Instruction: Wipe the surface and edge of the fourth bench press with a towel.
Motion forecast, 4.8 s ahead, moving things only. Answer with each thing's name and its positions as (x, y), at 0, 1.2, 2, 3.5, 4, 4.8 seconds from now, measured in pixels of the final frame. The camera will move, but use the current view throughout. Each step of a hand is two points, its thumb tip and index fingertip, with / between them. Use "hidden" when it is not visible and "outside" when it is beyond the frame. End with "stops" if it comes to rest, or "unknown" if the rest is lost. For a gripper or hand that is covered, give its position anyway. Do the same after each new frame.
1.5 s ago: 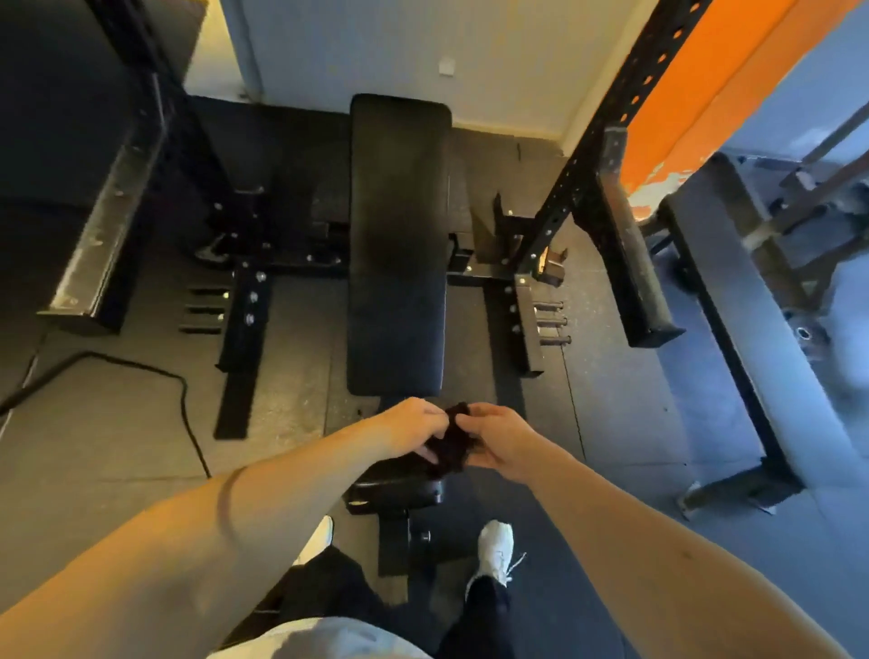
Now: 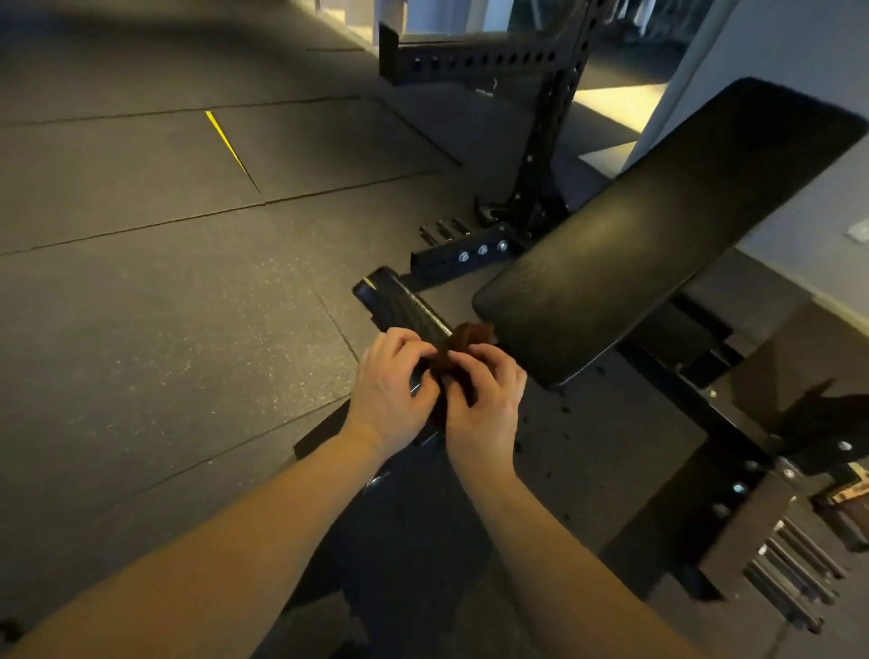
dark brown towel: (463, 348) (468, 380) (464, 385) (491, 421) (490, 414) (494, 438)
left hand: (431, 373)/(432, 357) (430, 415)/(432, 368) (428, 425)/(429, 374) (447, 442)/(464, 405) (450, 440)/(466, 408) (456, 451)/(474, 424)
right hand: (453, 380)/(454, 356) (458, 393)/(460, 378) (466, 403)/(464, 387) (489, 433)/(494, 420) (479, 427)/(483, 415) (497, 440)/(500, 427)

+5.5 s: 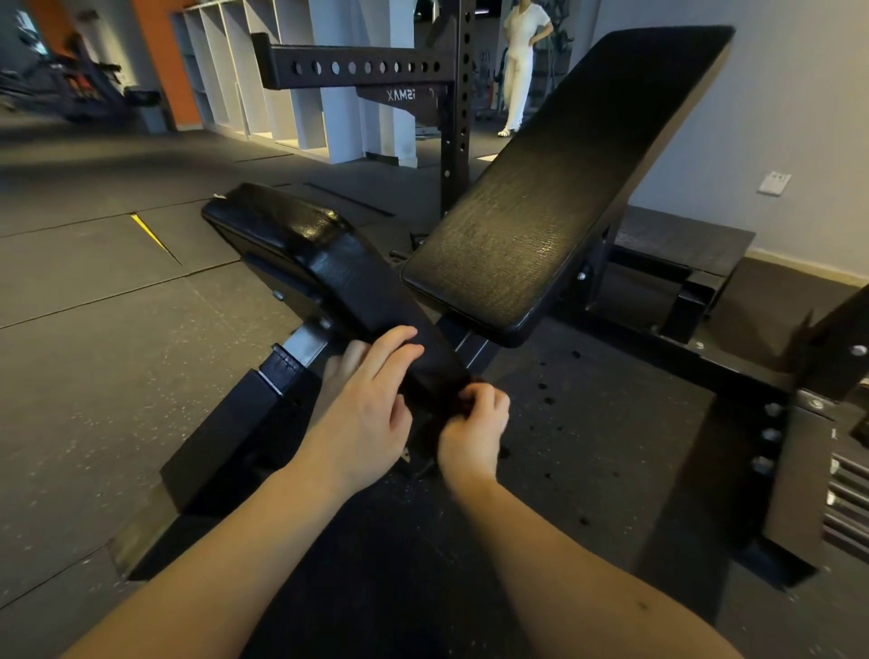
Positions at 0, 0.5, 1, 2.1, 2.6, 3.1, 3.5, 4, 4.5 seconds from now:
left hand: (397, 403)/(417, 350) (406, 408)/(429, 365) (404, 419)/(430, 380) unknown
right hand: (464, 421)/(458, 395) (446, 411)/(455, 376) (471, 425)/(477, 398) unknown

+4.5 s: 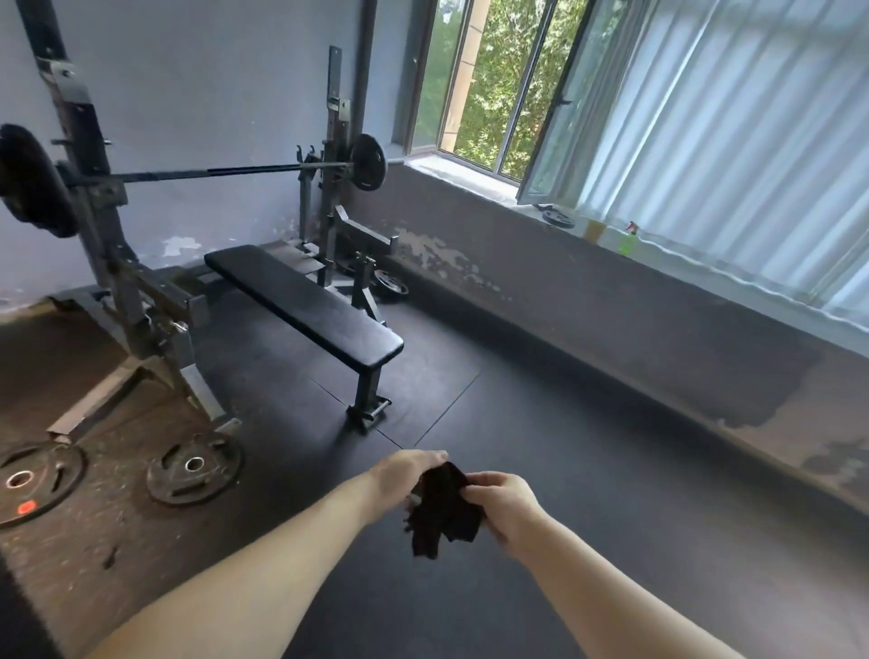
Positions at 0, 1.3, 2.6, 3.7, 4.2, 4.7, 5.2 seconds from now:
dark brown towel: (443, 508) (478, 239) (443, 191) (402, 198) (388, 209) (376, 206) (380, 234)
left hand: (449, 458)/(445, 481) (480, 240)/(478, 236) (438, 175)/(435, 180) (393, 199)/(398, 198) (385, 208)/(376, 210) (373, 208)/(372, 207) (381, 238)/(379, 239)
right hand: (462, 500)/(453, 486) (488, 242)/(481, 241) (452, 196)/(448, 195) (395, 187)/(394, 189) (390, 203)/(390, 207) (384, 204)/(380, 203) (393, 235)/(389, 238)

